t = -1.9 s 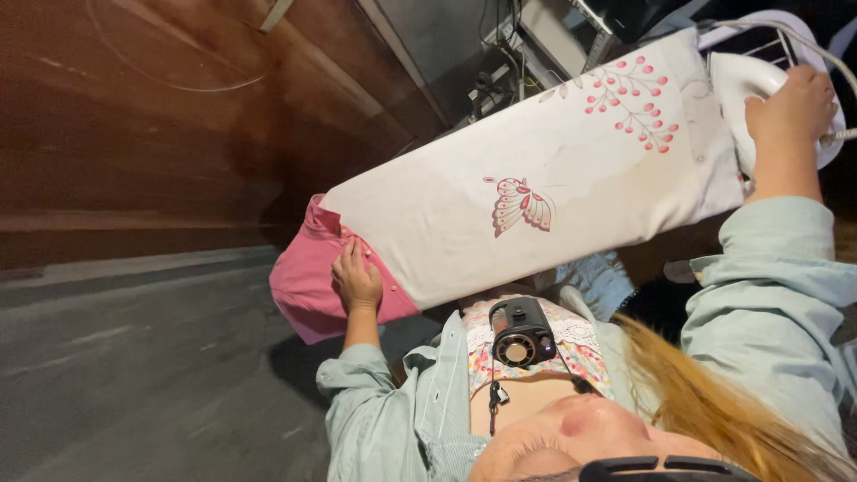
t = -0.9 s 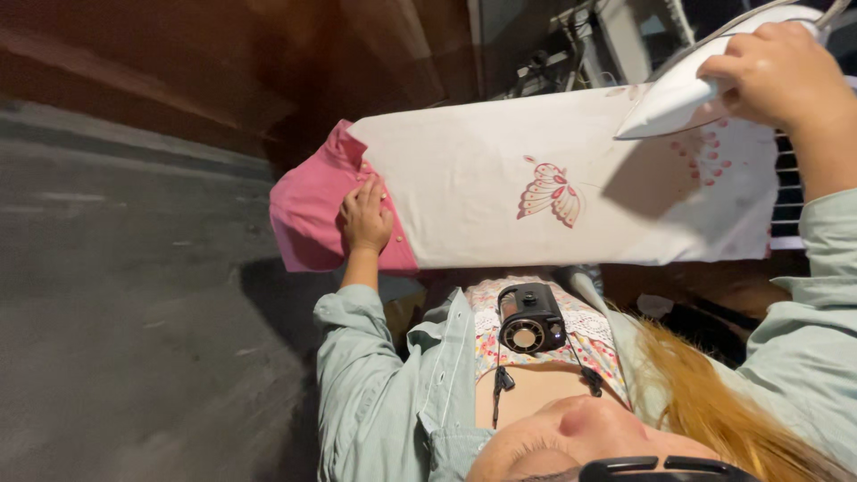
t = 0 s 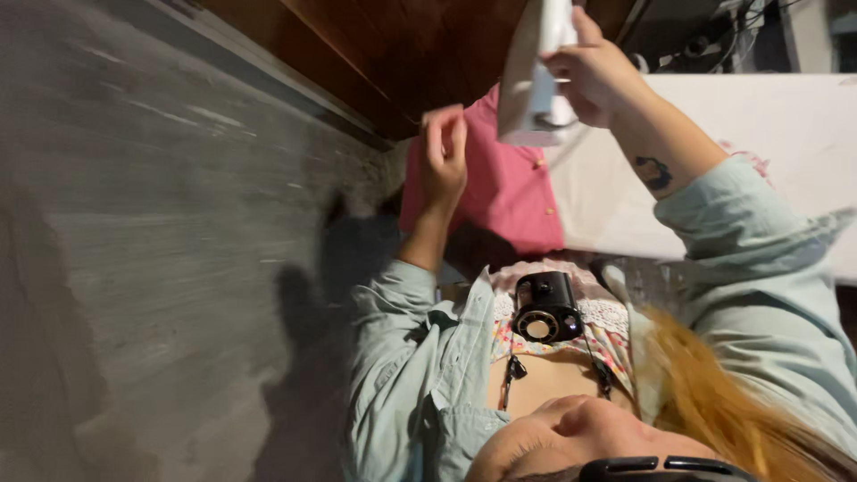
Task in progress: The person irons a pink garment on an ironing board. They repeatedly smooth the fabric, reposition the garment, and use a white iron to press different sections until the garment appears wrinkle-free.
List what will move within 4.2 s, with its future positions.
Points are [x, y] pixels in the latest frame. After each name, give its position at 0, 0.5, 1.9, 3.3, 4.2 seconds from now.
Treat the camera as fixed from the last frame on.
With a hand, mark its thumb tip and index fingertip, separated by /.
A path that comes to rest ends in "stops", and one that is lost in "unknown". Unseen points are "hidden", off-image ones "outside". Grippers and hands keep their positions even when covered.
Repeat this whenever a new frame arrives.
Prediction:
white clothes iron: [538, 70] [482, 93] [430, 132] [512, 182] [487, 202]
pink buttoned polo shirt: [493, 187] [493, 187] [528, 188] [548, 197] [520, 203]
left hand: [458, 130]/[458, 119] [474, 73]/[466, 59] [415, 132]/[419, 135] [534, 177]/[521, 172] [507, 203]/[492, 199]
right hand: [545, 58]/[557, 2] [485, 37]/[472, 44] [551, 139]/[558, 134] [553, 135]/[562, 128] [604, 256]/[623, 247]

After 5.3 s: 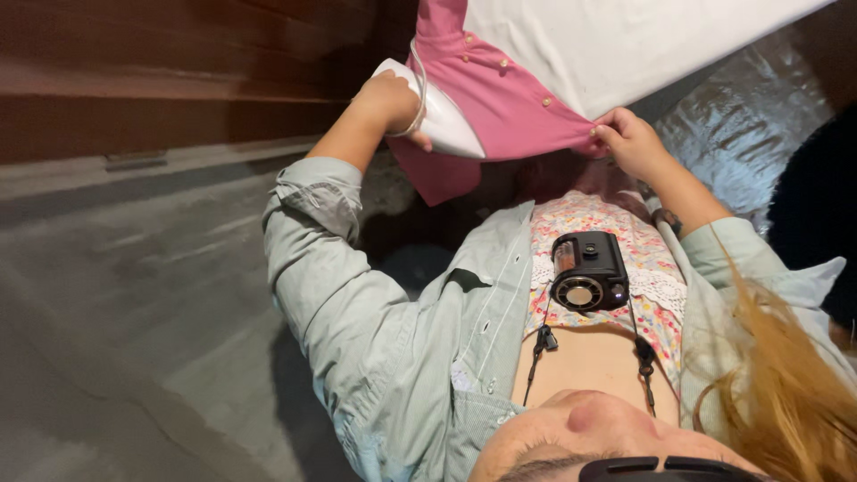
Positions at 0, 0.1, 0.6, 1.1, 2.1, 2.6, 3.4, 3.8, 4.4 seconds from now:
white clothes iron: [428, 114] [430, 117] [486, 116] [543, 127] [531, 131] [456, 90] [501, 97] [519, 94] [491, 107]
pink buttoned polo shirt: [489, 110] [491, 107] [518, 112] [520, 104] [498, 96] [529, 100] [553, 91] [551, 90] [552, 101]
left hand: [431, 155]/[411, 124] [435, 159]/[414, 127] [500, 135]/[471, 114] [564, 140]/[525, 127] [551, 144]/[518, 135] [464, 113]/[452, 90] [520, 95]/[496, 100] [539, 84]/[523, 89] [509, 99]/[483, 112]
right hand: [598, 128]/[596, 130] [600, 127]/[601, 128] [643, 108]/[644, 111] [644, 110]/[650, 106] [634, 111]/[652, 103] [621, 51]/[636, 37] outside outside [558, 6]/outside

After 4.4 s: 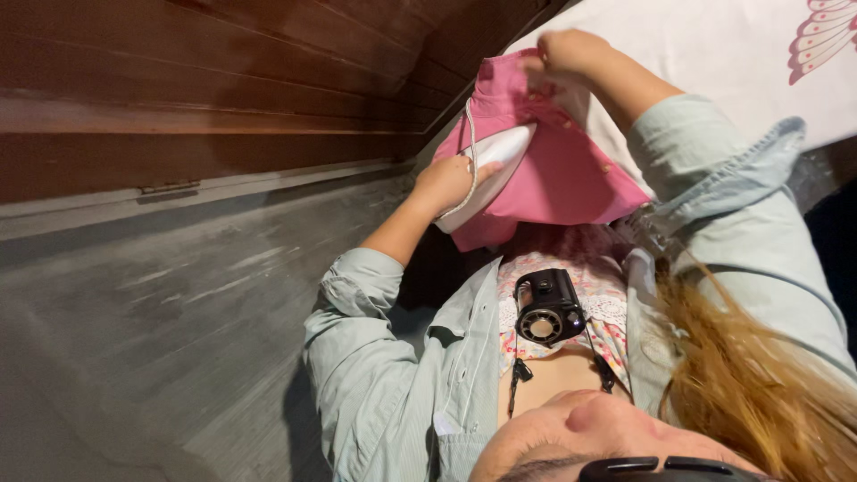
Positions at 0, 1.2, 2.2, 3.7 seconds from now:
white clothes iron: [482, 173] [503, 164] [506, 167] [436, 152]
left hand: [499, 166]/[475, 177] [515, 144]/[495, 171] [530, 154]/[516, 151] [447, 165]/[424, 154]
right hand: [535, 80]/[542, 74] [578, 148]/[587, 143] [665, 76]/[674, 81] [704, 71]/[700, 82]

